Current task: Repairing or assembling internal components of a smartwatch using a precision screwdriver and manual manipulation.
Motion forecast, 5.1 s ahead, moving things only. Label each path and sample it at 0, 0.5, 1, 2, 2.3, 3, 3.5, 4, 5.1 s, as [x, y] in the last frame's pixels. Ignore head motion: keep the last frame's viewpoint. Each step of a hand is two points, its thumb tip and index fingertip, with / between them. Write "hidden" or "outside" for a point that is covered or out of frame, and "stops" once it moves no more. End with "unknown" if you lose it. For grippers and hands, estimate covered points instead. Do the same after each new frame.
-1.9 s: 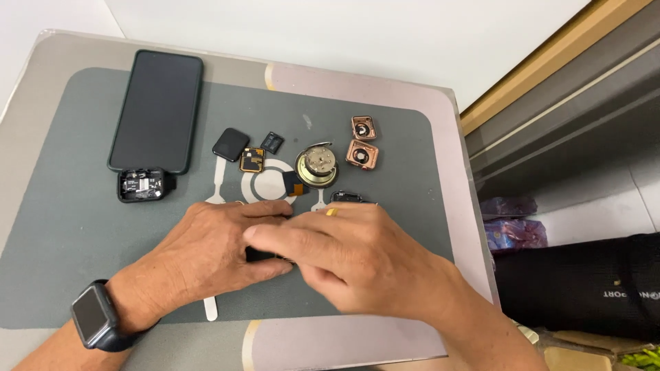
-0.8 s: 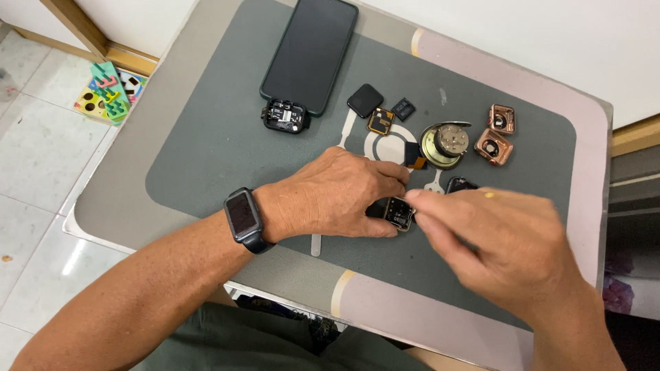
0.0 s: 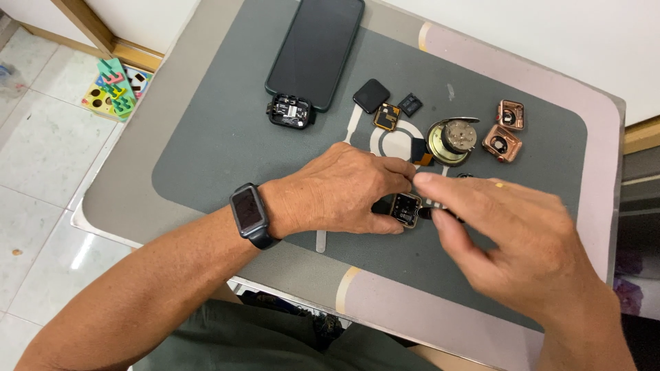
opened smartwatch body: [404, 209] [377, 210] [374, 208] [405, 208] [404, 208] [386, 212] [380, 209] [385, 209] [386, 209]
right hand: [442, 204]/[427, 182] [442, 214]/[415, 197] [453, 197]/[418, 188] [438, 196]/[427, 184] [427, 202]/[428, 186] [446, 206]/[411, 190] [438, 206]/[419, 192] [456, 195]/[419, 186] [454, 195]/[427, 182]

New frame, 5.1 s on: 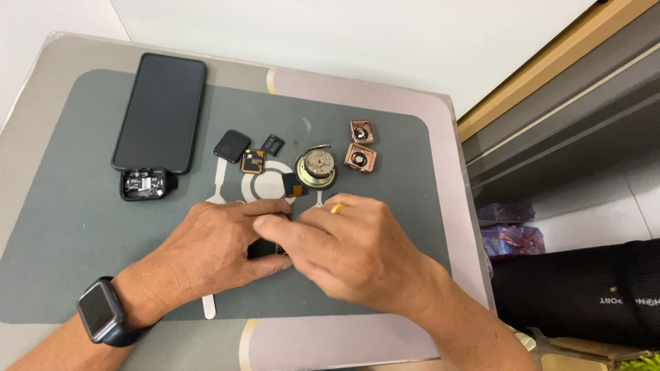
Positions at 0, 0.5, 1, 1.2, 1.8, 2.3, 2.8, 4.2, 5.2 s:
opened smartwatch body: [271, 247] [265, 249] [291, 239] [291, 239] [291, 237] [291, 238] [291, 237] [290, 238] [288, 242]
right hand: [296, 225]/[265, 223] [308, 233]/[255, 225] [298, 224]/[272, 214] [298, 213]/[285, 219] [299, 216]/[273, 217] [299, 212]/[290, 218] [314, 228]/[278, 208] [296, 215]/[288, 213] [296, 228]/[258, 225]

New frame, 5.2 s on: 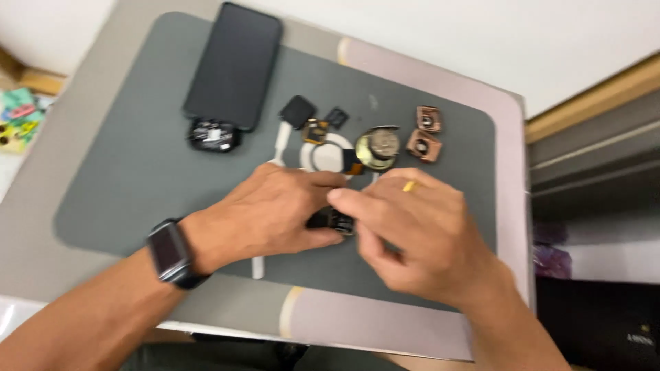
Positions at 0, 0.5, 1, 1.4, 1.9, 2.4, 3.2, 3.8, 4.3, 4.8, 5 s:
opened smartwatch body: [341, 221] [336, 219] [334, 220] [336, 219] [342, 215] [345, 215] [328, 220] [314, 223] [313, 223] [326, 219] [321, 221]
left hand: [337, 234]/[341, 204] [334, 227]/[330, 207] [339, 230]/[335, 208] [338, 231]/[333, 208] [333, 233]/[350, 195] [343, 232]/[340, 202] [343, 226]/[337, 211] [343, 228]/[345, 200] [334, 227]/[342, 204] [340, 231]/[327, 209] [347, 229]/[344, 191]
right hand: [370, 207]/[337, 197] [383, 195]/[356, 191] [377, 197]/[350, 193] [380, 199]/[356, 189] [380, 206]/[355, 174] [367, 211]/[350, 191] [367, 218]/[329, 208] [367, 211]/[334, 200] [364, 210]/[334, 205] [368, 201]/[355, 200] [386, 211]/[340, 193]

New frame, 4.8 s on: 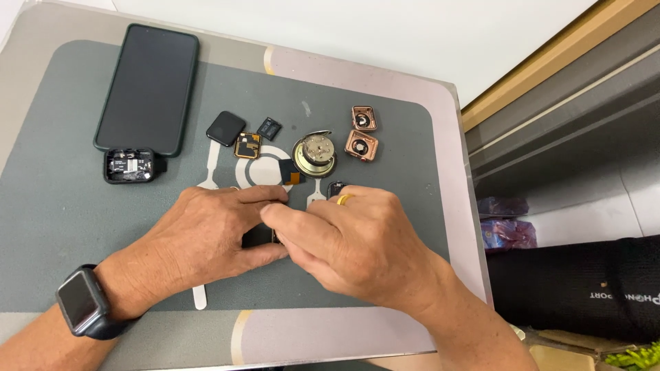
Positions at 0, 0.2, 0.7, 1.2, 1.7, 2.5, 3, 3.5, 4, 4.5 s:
opened smartwatch body: [270, 235] [262, 238] [261, 239] [269, 236] [267, 237] [279, 226] [256, 241] [271, 235] [286, 228] [286, 227]
left hand: [286, 245]/[271, 223] [290, 242]/[284, 204] [287, 242]/[275, 216] [282, 245]/[276, 222] [283, 243]/[280, 218] [281, 241]/[281, 216] [280, 241]/[276, 219] [285, 247]/[288, 216] [283, 247]/[283, 212] [282, 245]/[275, 217]
right hand: [292, 214]/[277, 215] [311, 222]/[256, 212] [308, 222]/[257, 216] [296, 215]/[271, 215] [298, 217]/[276, 221] [295, 222]/[274, 226] [296, 225]/[254, 222] [297, 229]/[251, 229] [286, 214]/[269, 208] [298, 216]/[268, 208]

